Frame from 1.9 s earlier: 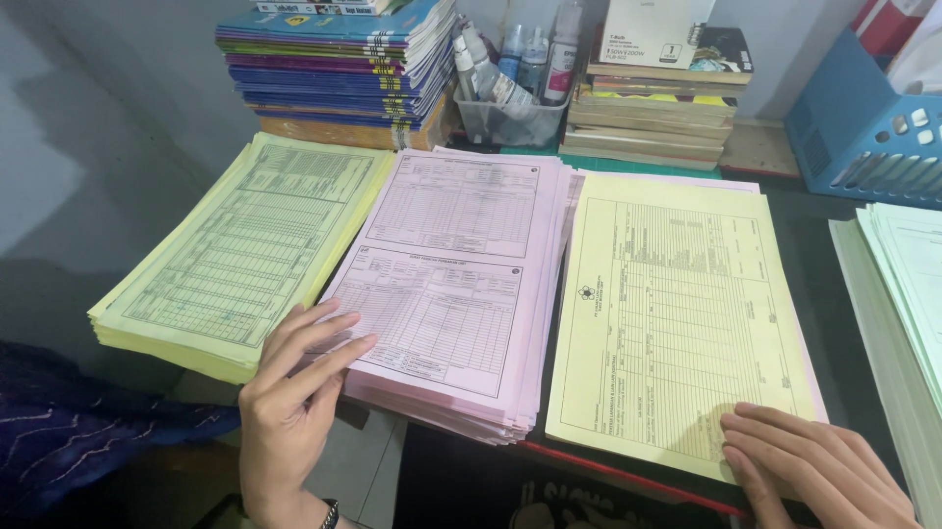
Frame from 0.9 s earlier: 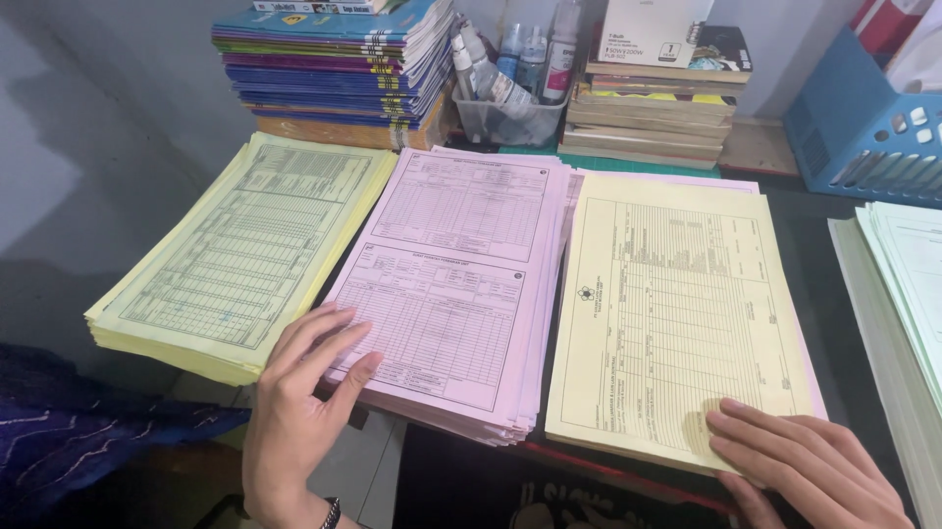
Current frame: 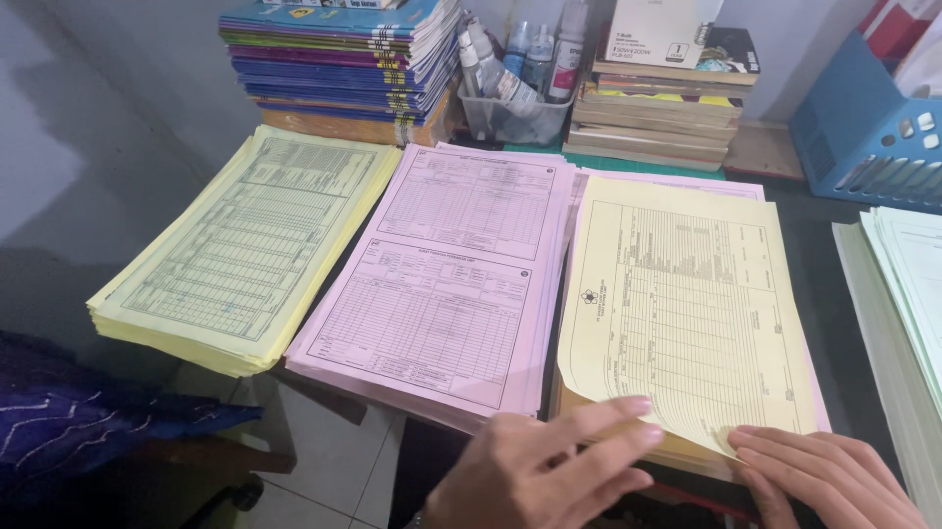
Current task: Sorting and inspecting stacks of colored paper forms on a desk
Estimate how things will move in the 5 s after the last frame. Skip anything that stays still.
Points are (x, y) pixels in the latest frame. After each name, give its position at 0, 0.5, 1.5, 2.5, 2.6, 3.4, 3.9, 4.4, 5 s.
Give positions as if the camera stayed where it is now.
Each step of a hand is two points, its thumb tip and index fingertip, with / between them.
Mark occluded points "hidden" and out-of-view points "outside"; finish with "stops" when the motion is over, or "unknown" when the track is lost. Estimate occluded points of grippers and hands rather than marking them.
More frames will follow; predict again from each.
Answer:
yellow form with emblem: (686, 309) (679, 320) (325, 235) (255, 238) stops
pale pink form with sections: (706, 185) (706, 185) (706, 185) (706, 185) (706, 185) (706, 185) (706, 185) (684, 316) (681, 325)
left hand: (642, 470)/(642, 423) (661, 438)/(664, 428) (271, 341)/(257, 337) (170, 341)/(180, 317) (165, 341)/(177, 316) (218, 337)/(233, 302) (217, 339)/(240, 302) (217, 345)/(241, 312) (644, 443)/(659, 430)
right hand: (735, 470)/(732, 450) (731, 523)/(725, 460) (728, 461)/(726, 448) (727, 460)/(724, 447) (728, 458)/(724, 448) (719, 458)/(720, 444) (722, 465)/(714, 439) (758, 472)/(738, 461) (747, 468)/(744, 469)

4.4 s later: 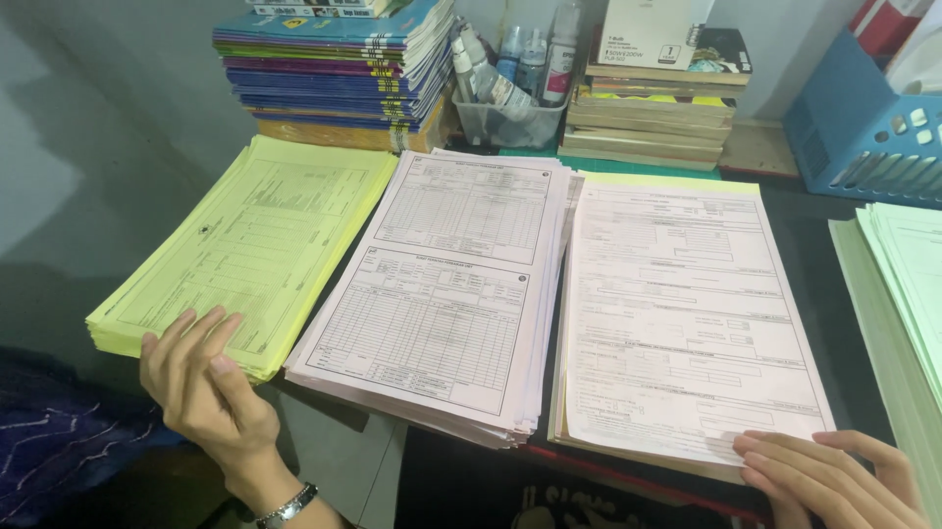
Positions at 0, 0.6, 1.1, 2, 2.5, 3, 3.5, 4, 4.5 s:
pale pink form with sections: (683, 316) (682, 323) (665, 346) (438, 252) (449, 256) (450, 260) (449, 268) stops
yellow form with emblem: (677, 182) (677, 182) (677, 182) (677, 182) (677, 182) (677, 182) (677, 182) (677, 312) (674, 326)
left hand: (218, 353)/(241, 320) (646, 444)/(661, 430) (584, 439)/(598, 421) (345, 355)/(343, 348) (359, 351)/(366, 332) (367, 374)/(385, 350) (374, 386)/(389, 349) (569, 450)/(570, 424) (639, 431)/(638, 444)
right hand: (761, 470)/(741, 460) (750, 467)/(747, 467) outside/(746, 466) (725, 479)/(731, 452) (726, 479)/(730, 452) (722, 476)/(728, 452) (706, 495)/(713, 437) (743, 468)/(722, 458) (756, 481)/(741, 460)

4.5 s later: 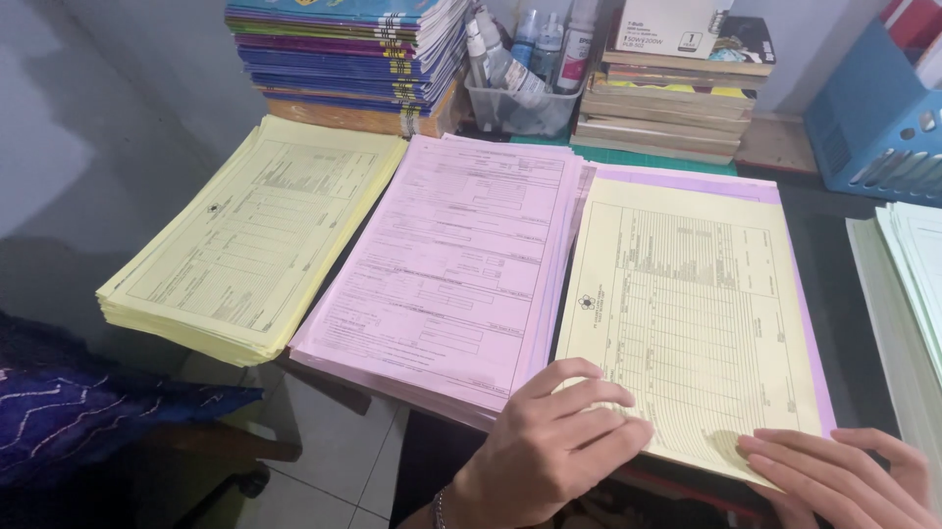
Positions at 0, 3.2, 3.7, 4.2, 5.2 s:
yellow form with emblem: (684, 316) (256, 219) (257, 223) (253, 227) (275, 232)
purple form with logo: (706, 184) (706, 184) (706, 184) (706, 184) (711, 326)
left hand: (645, 419)/(643, 433) (192, 300)/(201, 282) (213, 317)/(230, 283) (212, 317)/(225, 288) (674, 461)/(677, 450)

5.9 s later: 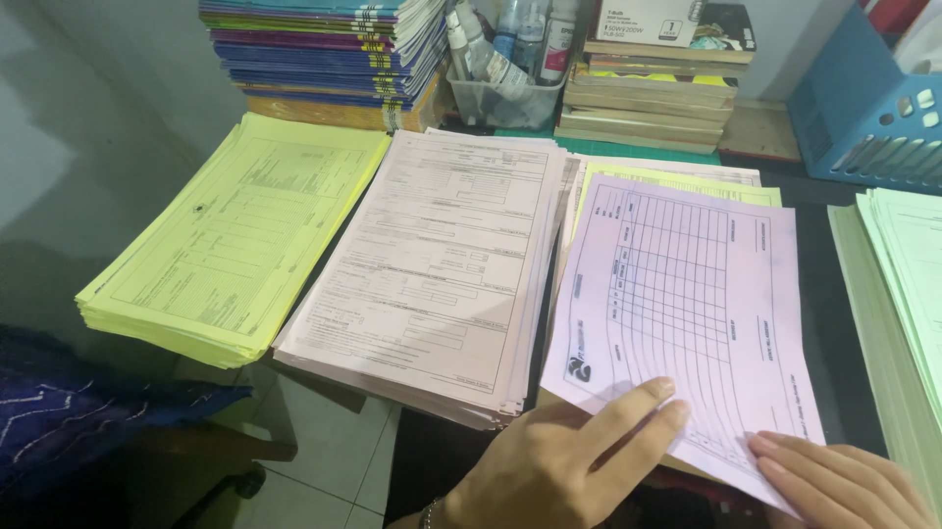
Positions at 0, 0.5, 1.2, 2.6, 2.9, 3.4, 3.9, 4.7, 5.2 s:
purple form with logo: (681, 316) (561, 268) (422, 247) (413, 263) (425, 258) stops
yellow form with emblem: (692, 181) (692, 181) (692, 181) (692, 181) (692, 181) (668, 298) (672, 293) (661, 299) (643, 317)
left hand: (653, 442)/(668, 418) (479, 368)/(499, 355) (355, 329)/(362, 313) (416, 405)/(426, 356) (418, 407)/(427, 360) (425, 399)/(427, 350) (426, 402)/(428, 356) (637, 465)/(670, 417) (590, 430)/(597, 411)
right hand: (751, 525)/(756, 457) (704, 472)/(712, 421) (689, 475)/(688, 427) (686, 477)/(688, 430) (689, 472)/(690, 431) (705, 463)/(690, 430) (730, 432)/(709, 431) (724, 463)/(705, 438) (720, 489)/(702, 424)

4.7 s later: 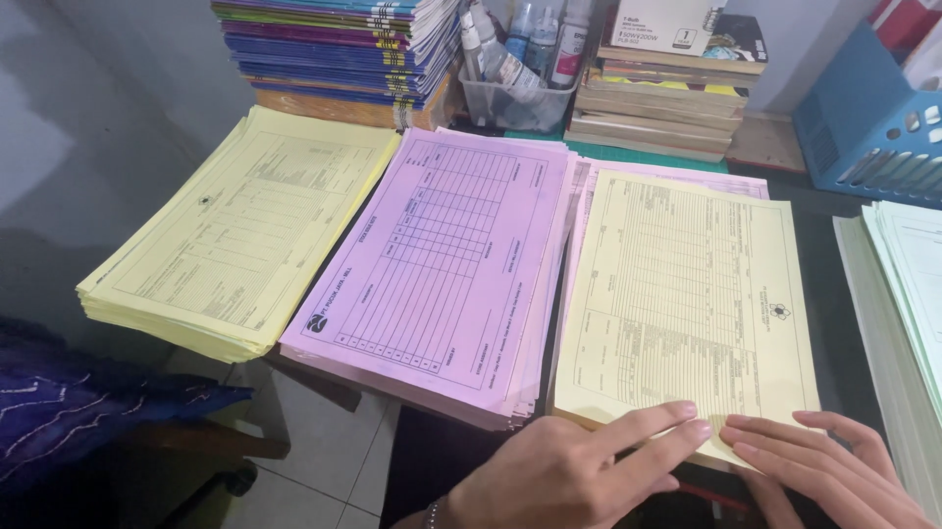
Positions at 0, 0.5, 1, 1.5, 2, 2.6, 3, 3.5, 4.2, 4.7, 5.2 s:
yellow form with emblem: (689, 306) (667, 324) (350, 223) (258, 229) (250, 223) (248, 219) (261, 214) stops
smudged pink form: (699, 178) (699, 178) (699, 178) (699, 178) (699, 178) (699, 178) (699, 178) (685, 295) (686, 298) (697, 314) (485, 252)
left hand: (661, 471)/(695, 424) (611, 435)/(620, 416) (315, 311)/(318, 301) (200, 303)/(204, 295) (182, 312)/(194, 293) (208, 316)/(223, 293) (207, 319)/(225, 295) (203, 330)/(219, 291) (568, 425)/(576, 388) (651, 419)/(663, 410) (433, 347)/(427, 327)
right hand: (741, 471)/(723, 446) (737, 498)/(719, 432) (722, 442)/(720, 437) (720, 439)/(714, 437) (720, 441)/(714, 439) (717, 474)/(701, 426) (724, 465)/(715, 429) (741, 442)/(716, 431) (742, 450)/(743, 438) (762, 514)/(737, 429) (728, 450)/(726, 432)

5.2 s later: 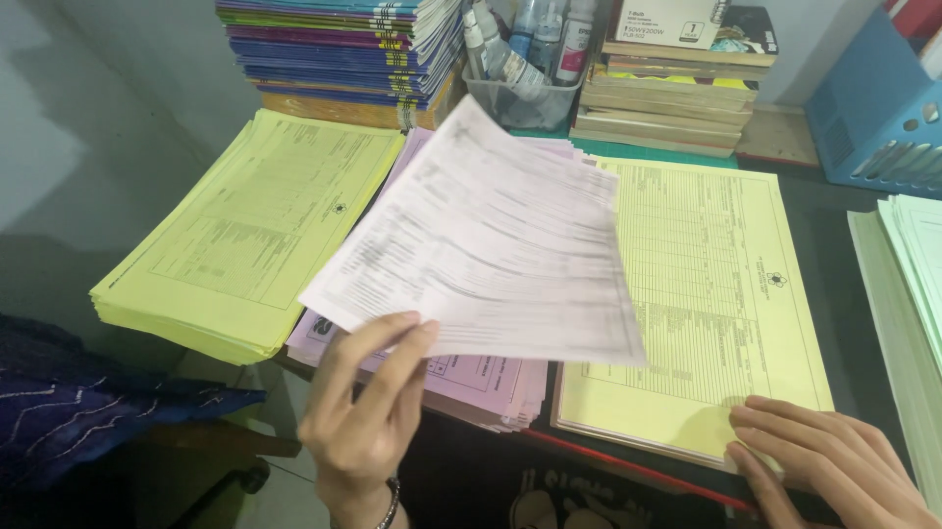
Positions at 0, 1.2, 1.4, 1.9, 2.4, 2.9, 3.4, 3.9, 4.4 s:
smudged pink form: (478, 257) (458, 262) stops
yellow form with emblem: (689, 298) (689, 298) (689, 298) (689, 303) (696, 299) (697, 306) (683, 325) (585, 359) (282, 256)
left hand: (429, 352)/(422, 332) (397, 387)/(392, 338) (396, 387)/(386, 323) (390, 378)/(380, 324) (472, 379)/(467, 358) (656, 437)/(666, 411) (631, 404)/(658, 387) (450, 382)/(449, 365) (234, 334)/(198, 322)
right hand: (728, 453)/(727, 435) (726, 456)/(721, 437) (726, 449)/(720, 439) (734, 469)/(718, 434) (767, 442)/(756, 442) (751, 469)/(760, 457) (766, 493)/(793, 420) (723, 480)/(734, 425) (722, 470)/(727, 431)

